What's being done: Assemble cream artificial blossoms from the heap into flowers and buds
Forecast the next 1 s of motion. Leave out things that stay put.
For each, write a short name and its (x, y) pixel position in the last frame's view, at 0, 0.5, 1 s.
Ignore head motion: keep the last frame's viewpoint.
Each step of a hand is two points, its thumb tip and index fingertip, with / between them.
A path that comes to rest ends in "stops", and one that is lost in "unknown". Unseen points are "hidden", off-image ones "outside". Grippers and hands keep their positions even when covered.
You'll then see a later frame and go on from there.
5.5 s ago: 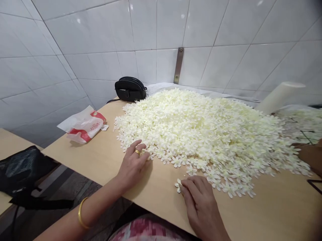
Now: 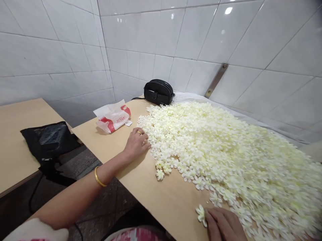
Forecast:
left hand: (150, 145)/(149, 143) (145, 136)/(147, 136) (161, 130)/(160, 133)

